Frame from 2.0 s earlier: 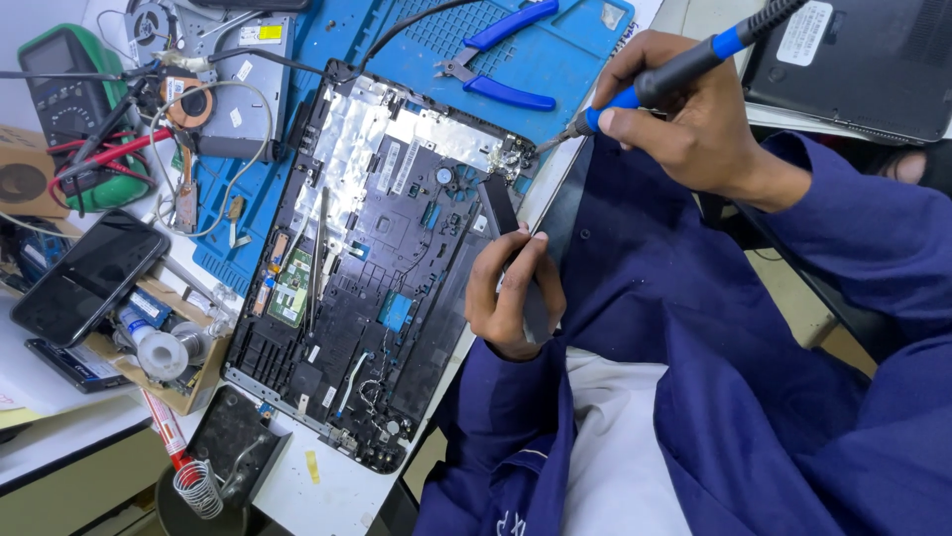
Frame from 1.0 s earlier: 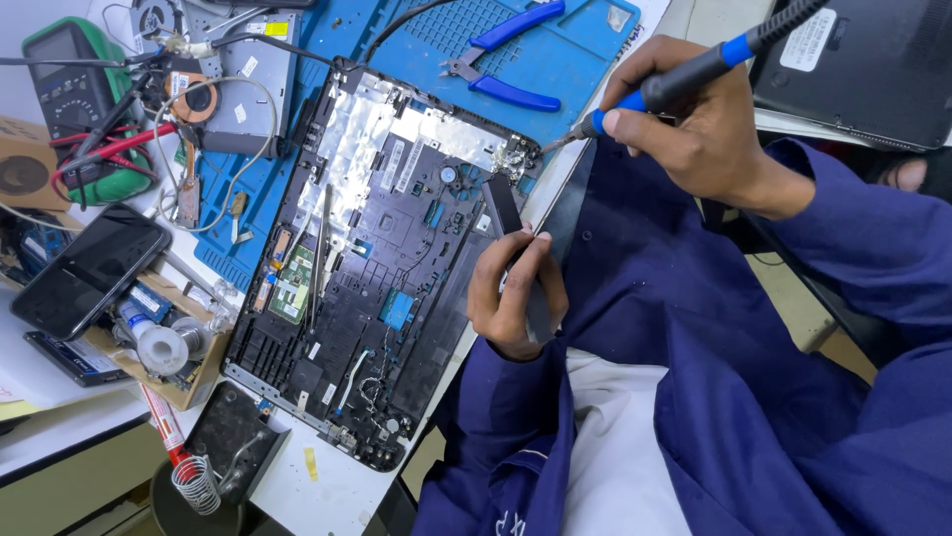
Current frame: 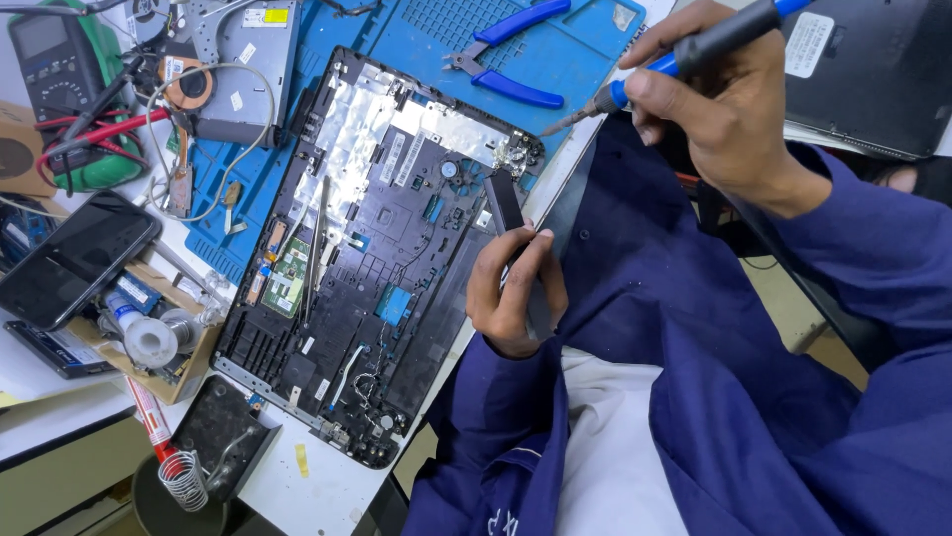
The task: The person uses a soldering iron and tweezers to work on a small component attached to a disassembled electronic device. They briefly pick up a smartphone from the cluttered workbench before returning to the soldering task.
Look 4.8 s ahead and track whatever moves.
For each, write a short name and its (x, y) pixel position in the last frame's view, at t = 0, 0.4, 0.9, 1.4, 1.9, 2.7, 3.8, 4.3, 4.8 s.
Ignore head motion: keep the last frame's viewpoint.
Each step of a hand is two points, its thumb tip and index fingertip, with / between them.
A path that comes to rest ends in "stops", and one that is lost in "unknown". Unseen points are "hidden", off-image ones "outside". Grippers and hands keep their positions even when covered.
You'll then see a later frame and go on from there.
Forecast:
blue and black soldering iron: (693, 54) (673, 99) (696, 94) (692, 123) (656, 166) (645, 166) (636, 176) stops
right hand: (623, 70)/(629, 61) (609, 122)/(634, 103) (624, 94)/(656, 73) (629, 134)/(639, 106) (604, 164)/(599, 164) (595, 164)/(595, 157) (586, 173)/(589, 168) stops

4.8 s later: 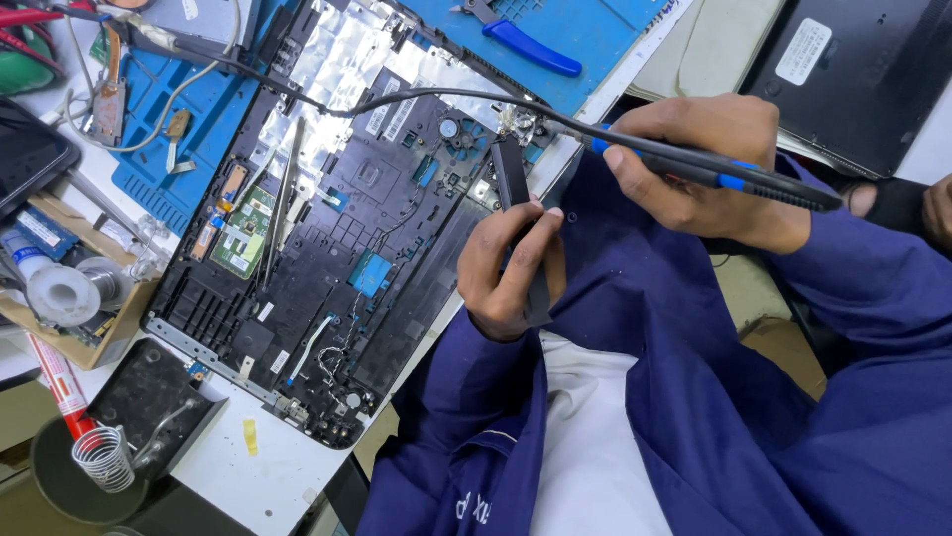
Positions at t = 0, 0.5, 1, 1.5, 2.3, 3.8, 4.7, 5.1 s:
blue and black soldering iron: (665, 159) (670, 157) (676, 153) (689, 149) outside outside outside (724, 62)
long black plastic strip: (522, 226) (522, 227) (522, 226) (519, 225) (506, 205) (494, 195) (489, 203) (486, 208)
left hand: (546, 218)/(557, 215) (544, 219)/(555, 216) (546, 220)/(555, 215) (542, 218)/(554, 213) (528, 203)/(539, 194) (512, 187)/(520, 186) (510, 199)/(516, 195) (504, 198)/(511, 200)
right hand: (614, 145)/(615, 144) (620, 142)/(621, 142) (626, 134)/(627, 132) (634, 131)/(634, 120) outside outside outside (669, 78)/(671, 57)

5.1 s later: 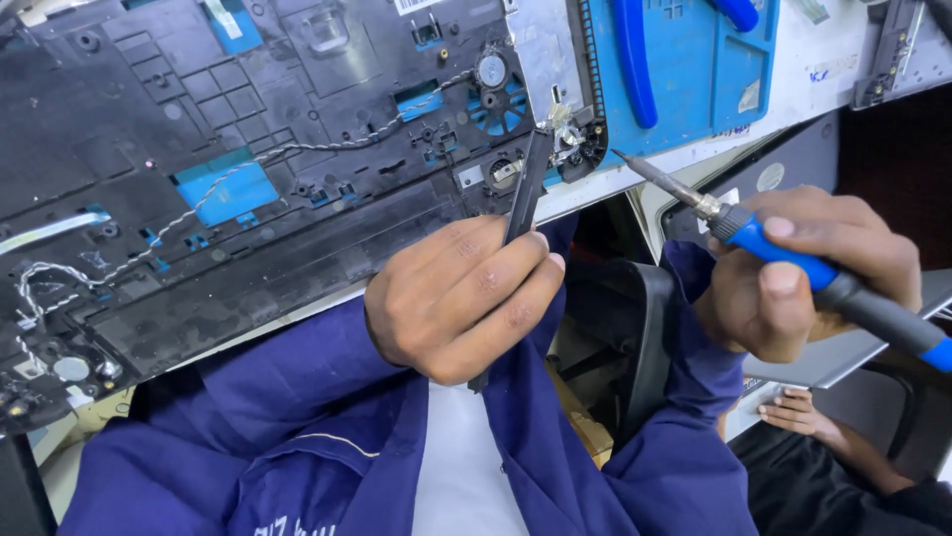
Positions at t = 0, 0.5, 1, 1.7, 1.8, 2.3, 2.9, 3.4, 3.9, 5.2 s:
blue and black soldering iron: (840, 290) (775, 304) (777, 302) (785, 305) (788, 301) (830, 338) (780, 297) (770, 294) (755, 296) (765, 295)
right hand: (780, 256)/(785, 229) (724, 269)/(723, 241) (729, 266)/(726, 240) (744, 263)/(744, 234) (750, 264)/(755, 237) (773, 306)/(784, 273) (715, 264)/(744, 235) (715, 261)/(741, 236) (706, 261)/(724, 240) (716, 262)/(732, 238)

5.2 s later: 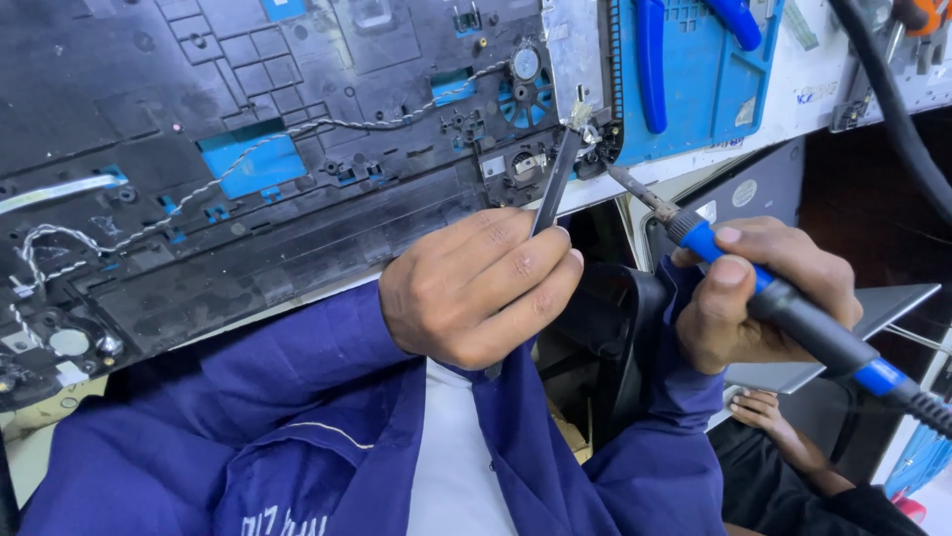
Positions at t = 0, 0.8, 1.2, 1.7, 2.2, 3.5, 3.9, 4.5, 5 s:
blue and black soldering iron: (773, 296) (793, 287) (810, 299) (877, 237) (878, 179) (870, 195) (902, 216) (931, 229) outside
long black plastic strip: (537, 247) (537, 246) (537, 247) (539, 243) (539, 241) (544, 240) (544, 239) (545, 238) (565, 237)
left hand: (572, 259)/(572, 258) (569, 259)/(571, 257) (572, 260)/(570, 261) (568, 254)/(572, 257) (569, 255)/(570, 257) (573, 255)/(576, 254) (576, 251)/(574, 252) (577, 251)/(578, 253) (595, 268)/(600, 249)
right hand: (733, 263)/(742, 244) (745, 252)/(762, 236) (766, 254)/(786, 244) (831, 192)/(822, 192) (833, 144)/(816, 152) (819, 158)/(812, 163) (872, 167)/(843, 180) (898, 195)/(879, 190) outside/(909, 129)

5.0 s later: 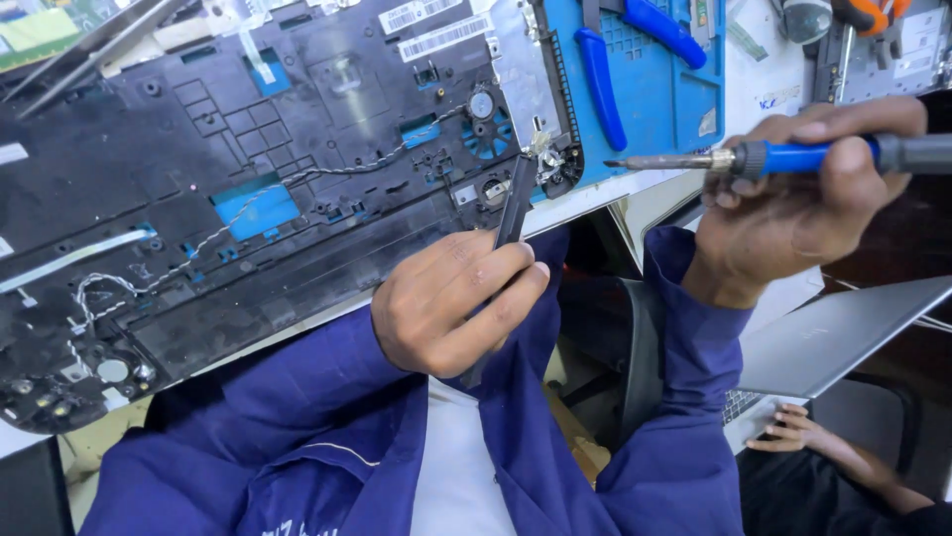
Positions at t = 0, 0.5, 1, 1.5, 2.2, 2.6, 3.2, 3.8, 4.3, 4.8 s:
blue and black soldering iron: (881, 153) (817, 128) (783, 146) (783, 150) (782, 148) (818, 127) (779, 166) (780, 166) (774, 167) (783, 166)
long black plastic strip: (501, 264) (524, 270) (508, 262) (504, 257) (502, 255) stops
left hand: (527, 289)/(537, 271) (553, 284)/(563, 277) (536, 279)/(544, 260) (530, 269)/(540, 257) (529, 294)/(537, 256) (528, 273)/(537, 257) (528, 281)/(534, 258) (528, 282)/(535, 260) (525, 274)/(533, 258) (526, 273)/(532, 259)
right hand: (839, 145)/(809, 140) (782, 121)/(747, 128) (747, 141)/(731, 139) (747, 144)/(735, 139) (743, 142)/(732, 138) (796, 150)/(751, 127) (732, 172)/(730, 155) stops

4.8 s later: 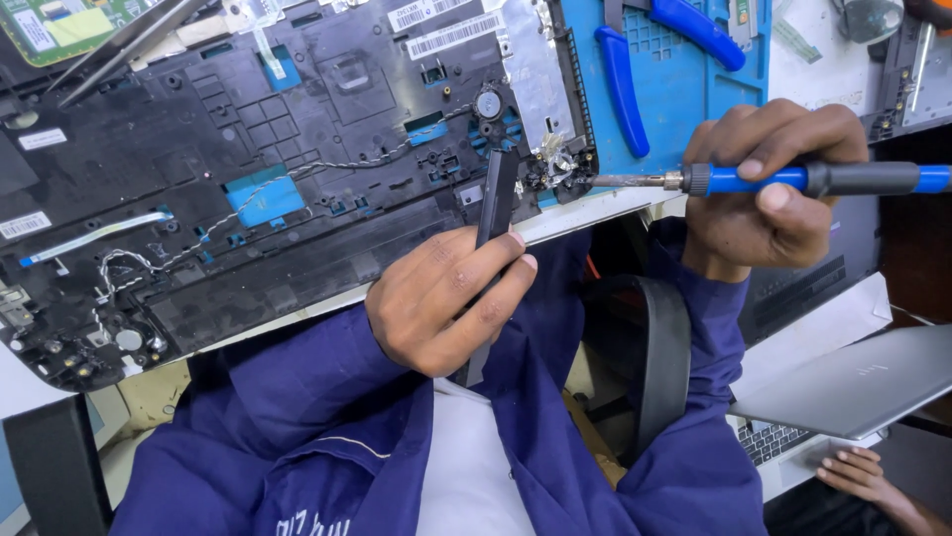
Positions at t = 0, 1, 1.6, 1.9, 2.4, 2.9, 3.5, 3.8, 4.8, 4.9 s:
blue and black soldering iron: (818, 179) (822, 176) (815, 174) (808, 173) (823, 171) (820, 167) (822, 160) (822, 156) (827, 166) (834, 168)
right hand: (760, 187)/(758, 171) (766, 187)/(759, 170) (763, 181)/(756, 166) (757, 180)/(750, 164) (767, 180)/(760, 164) (767, 176)/(758, 160) (767, 169)/(758, 155) (766, 163)/(761, 151) (772, 176)/(765, 159) (778, 180)/(773, 163)

